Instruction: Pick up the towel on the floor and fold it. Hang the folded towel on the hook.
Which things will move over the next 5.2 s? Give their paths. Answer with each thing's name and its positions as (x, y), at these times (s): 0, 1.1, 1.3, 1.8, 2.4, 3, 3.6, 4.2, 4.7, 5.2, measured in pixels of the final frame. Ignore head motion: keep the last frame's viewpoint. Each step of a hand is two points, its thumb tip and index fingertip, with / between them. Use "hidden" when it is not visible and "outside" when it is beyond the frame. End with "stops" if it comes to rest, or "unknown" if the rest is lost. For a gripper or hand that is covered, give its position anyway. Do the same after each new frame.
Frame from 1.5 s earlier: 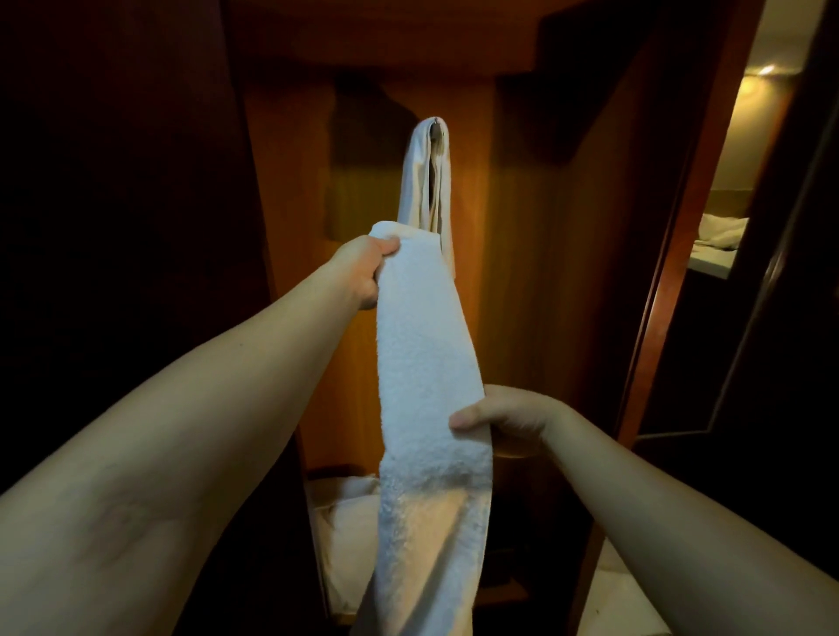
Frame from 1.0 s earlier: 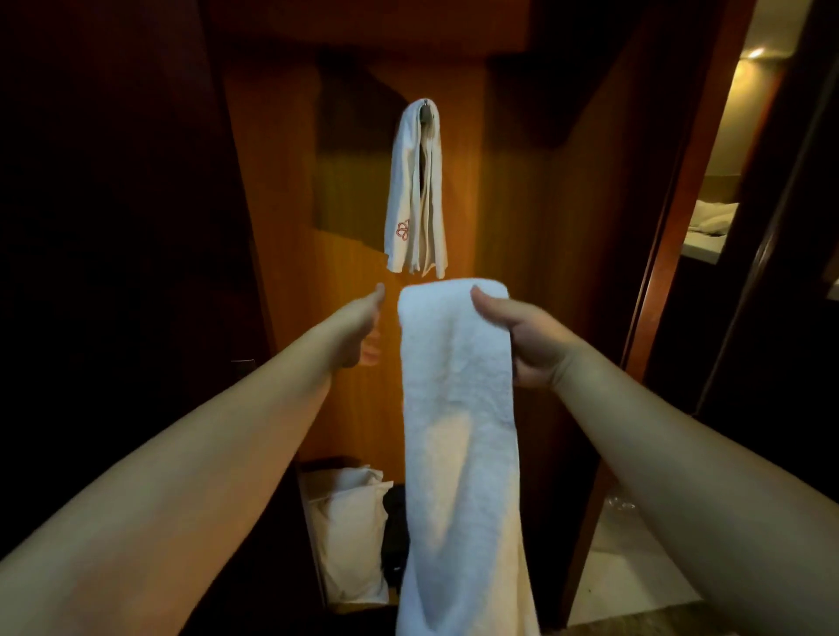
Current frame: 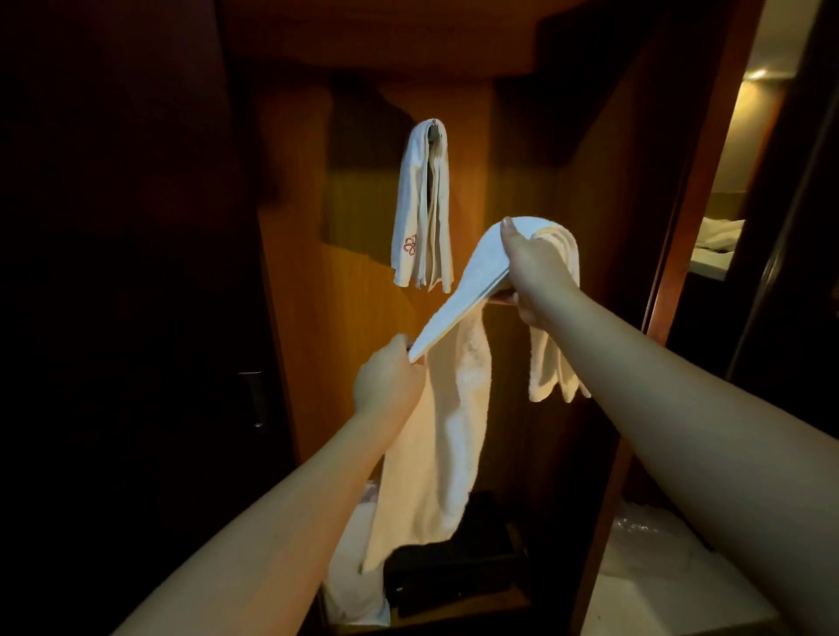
white towel with blue flower: (461, 328) (488, 329) (474, 313) (479, 316) (484, 279) (512, 228) (554, 202) (530, 190) (466, 136) (439, 99)
left hand: (411, 355)/(415, 352) (299, 381)/(305, 364) (258, 325)/(271, 309) (268, 345)/(265, 370) (386, 363)/(385, 361) (498, 273)/(538, 293) (467, 231)/(496, 260) (450, 184)/(453, 190) (398, 104)/(410, 138) (377, 71)/(394, 102)
right hand: (504, 218)/(500, 248) (584, 256)/(582, 278) (583, 260)/(581, 281) (600, 265)/(571, 278) (530, 213)/(511, 243) (552, 159)/(520, 199) (612, 144)/(578, 181) (612, 174)/(601, 194) (547, 108)/(531, 146) (504, 69)/(485, 106)

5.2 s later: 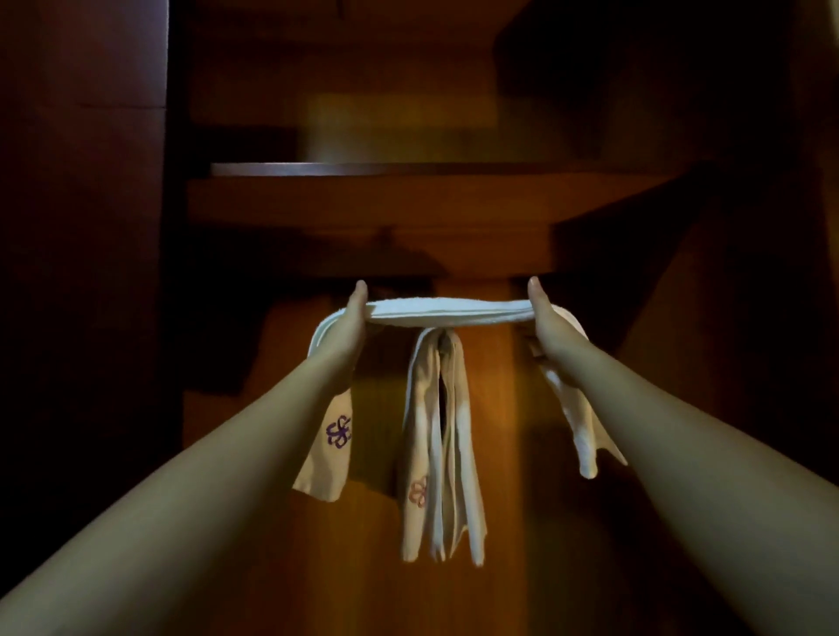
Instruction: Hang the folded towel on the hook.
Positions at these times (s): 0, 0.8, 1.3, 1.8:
white towel with blue flower: (448, 311) (432, 316) (433, 323) (432, 324)
left hand: (368, 286)/(392, 315) (363, 293)/(376, 320) (369, 326)/(399, 353) (378, 409)/(398, 439)
right hand: (529, 276)/(509, 314) (488, 291)/(484, 313) (484, 319)/(477, 337) (476, 403)/(464, 425)

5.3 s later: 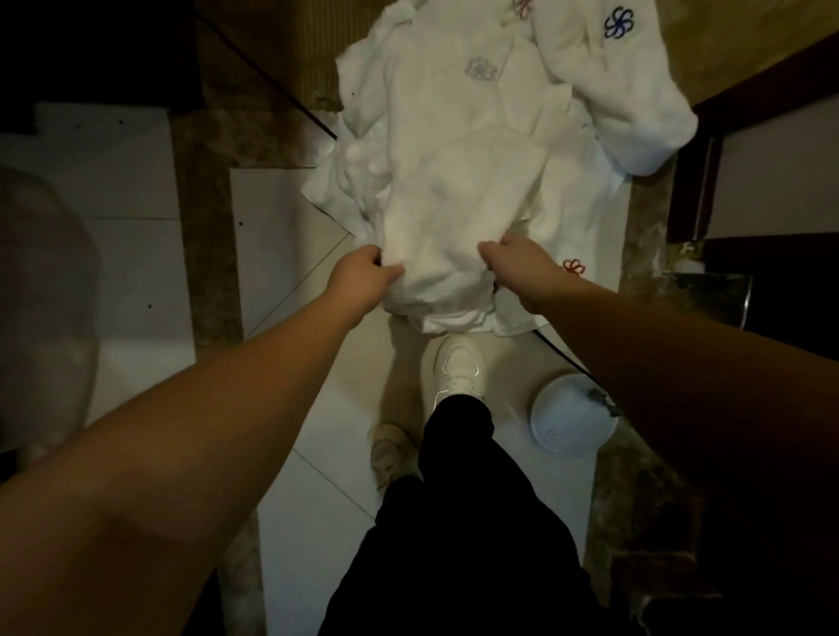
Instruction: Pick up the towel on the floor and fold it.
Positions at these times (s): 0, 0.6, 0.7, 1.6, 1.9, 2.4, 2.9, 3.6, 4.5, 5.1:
white towel with red flower: (452, 197) (465, 274) (462, 322) hidden hidden hidden hidden hidden hidden hidden
left hand: (398, 266)/(388, 266) (386, 366)/(387, 353) (375, 422)/(359, 375) unknown
right hand: (481, 245)/(484, 249) (571, 302)/(554, 307) (611, 349)/(596, 336) unknown

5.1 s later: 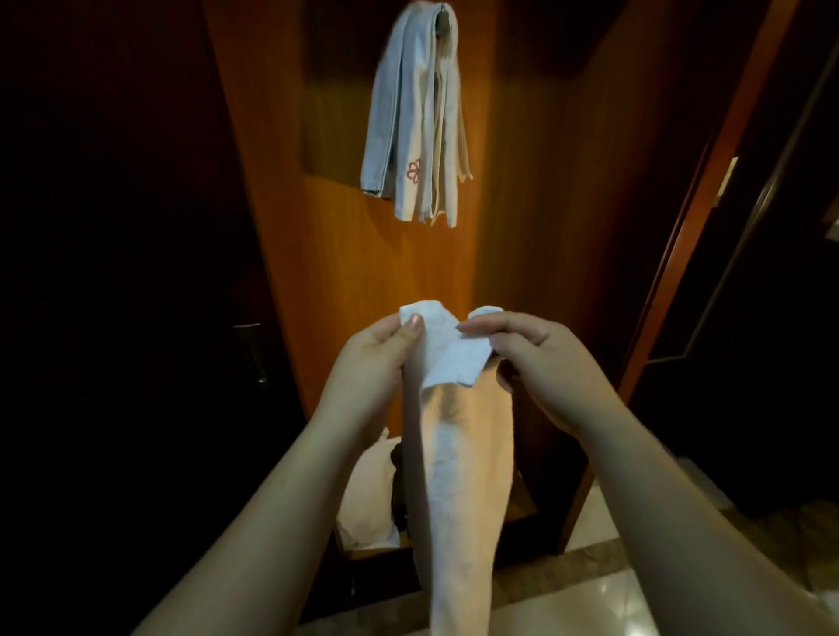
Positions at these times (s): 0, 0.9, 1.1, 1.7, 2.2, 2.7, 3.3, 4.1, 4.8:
white towel with red flower: (459, 472) (466, 478) (467, 485) (446, 483) (468, 446) (492, 455) (484, 467) (475, 485) (482, 466)
left hand: (421, 310)/(440, 309) (464, 364)/(490, 349) (486, 371)/(495, 342) (422, 349)/(440, 350) (397, 331)/(415, 327) (403, 314)/(428, 307) (402, 338)/(427, 332) (416, 375)/(434, 374) (475, 393)/(497, 373)
right hand: (491, 332)/(456, 325) (469, 341)/(472, 353) (470, 340)/(475, 348) (535, 432)/(532, 419) (555, 347)/(566, 311) (590, 309)/(574, 306) (600, 340)/(550, 337) (515, 386)/(494, 386) (497, 368)/(462, 368)

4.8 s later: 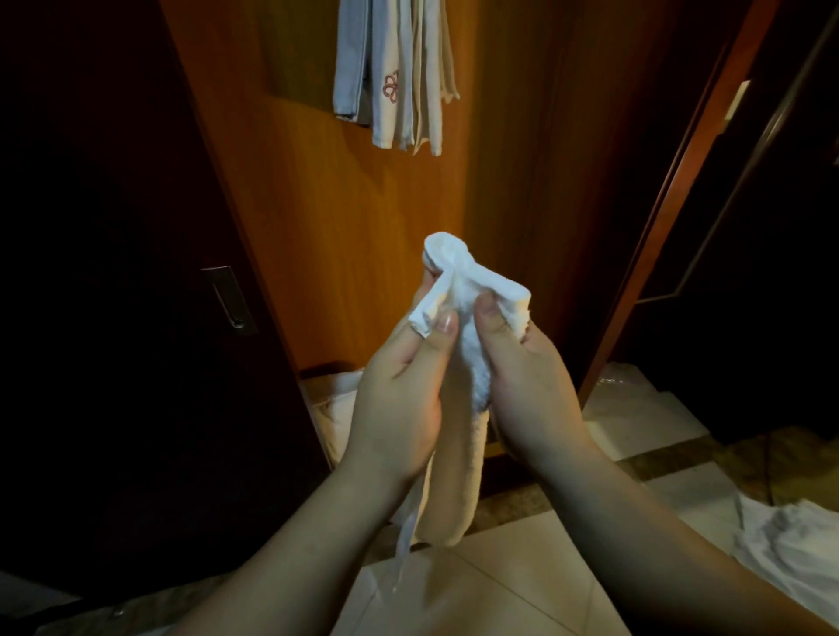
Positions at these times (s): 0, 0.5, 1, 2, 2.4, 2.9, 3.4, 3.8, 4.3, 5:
white towel with red flower: (459, 400) (462, 395) (464, 390) (442, 343) (423, 326) (435, 322) (440, 335) (449, 340) (484, 365) (496, 216)

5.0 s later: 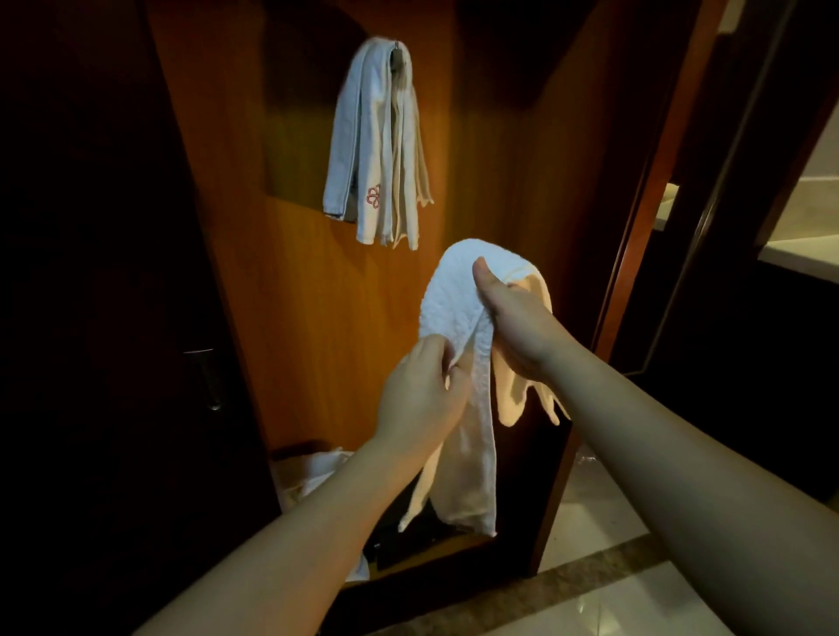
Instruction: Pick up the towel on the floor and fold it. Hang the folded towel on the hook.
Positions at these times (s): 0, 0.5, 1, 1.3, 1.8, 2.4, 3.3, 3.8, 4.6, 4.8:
white towel with red flower: (459, 315) (452, 326) (454, 320) (478, 333) (484, 339) (441, 306) (441, 335) (460, 355) (462, 257) (450, 230)
left hand: (459, 364)/(455, 363) (487, 378)/(453, 371) (392, 379)/(392, 363) (352, 413)/(353, 417) (321, 404)/(325, 395) (251, 364)/(248, 341) (224, 371)/(238, 358) (257, 420)/(263, 440) (481, 382)/(505, 375) (523, 331)/(493, 312)
right hand: (471, 253)/(458, 276) (450, 263)/(452, 292) (480, 271)/(477, 312) (533, 261)/(528, 288) (554, 262)/(555, 272) (565, 264)/(550, 260) (567, 292)/(555, 288) (581, 306)/(536, 307) (480, 214)/(467, 237) (485, 163)/(469, 188)

